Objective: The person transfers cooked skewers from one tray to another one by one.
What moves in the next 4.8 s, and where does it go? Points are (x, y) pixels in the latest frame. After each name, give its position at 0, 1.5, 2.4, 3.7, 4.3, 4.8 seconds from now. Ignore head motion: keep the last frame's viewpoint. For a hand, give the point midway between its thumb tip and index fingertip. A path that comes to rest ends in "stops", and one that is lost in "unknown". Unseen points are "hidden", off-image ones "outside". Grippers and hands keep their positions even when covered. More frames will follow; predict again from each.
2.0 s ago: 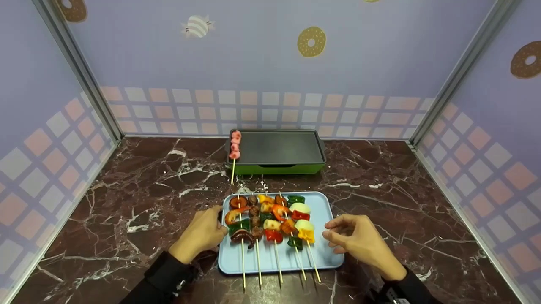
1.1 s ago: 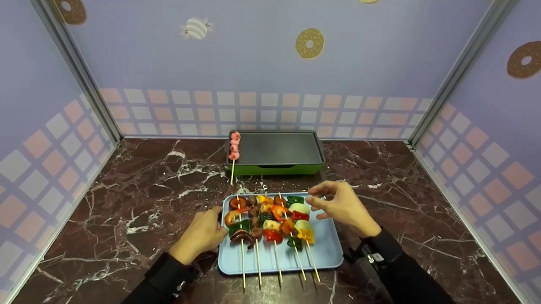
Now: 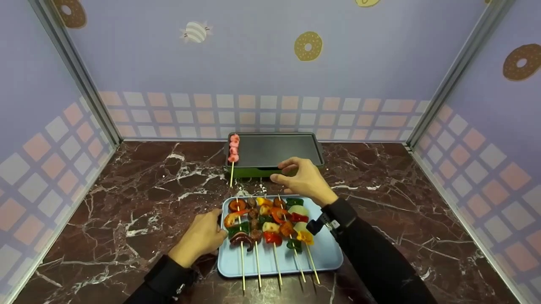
pink meatball skewer: (233, 154) (233, 154) (233, 154) (248, 153) (254, 153) (263, 153)
right hand: (273, 169) (237, 167) (229, 172) (247, 170) (255, 170) (264, 173)

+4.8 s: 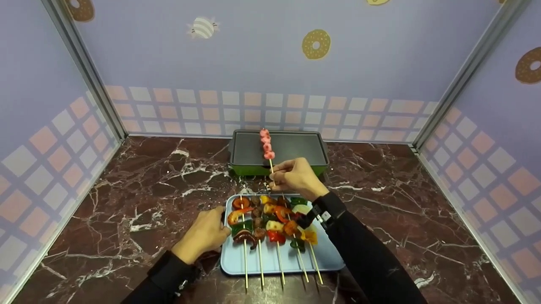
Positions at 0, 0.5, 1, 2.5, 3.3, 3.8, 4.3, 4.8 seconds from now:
pink meatball skewer: (268, 151) (275, 154) (286, 160) (311, 184) (317, 198) (319, 206) (322, 215) (323, 224)
right hand: (269, 171) (277, 176) (289, 183) (314, 212) (323, 228) (326, 236) (330, 246) (331, 254)

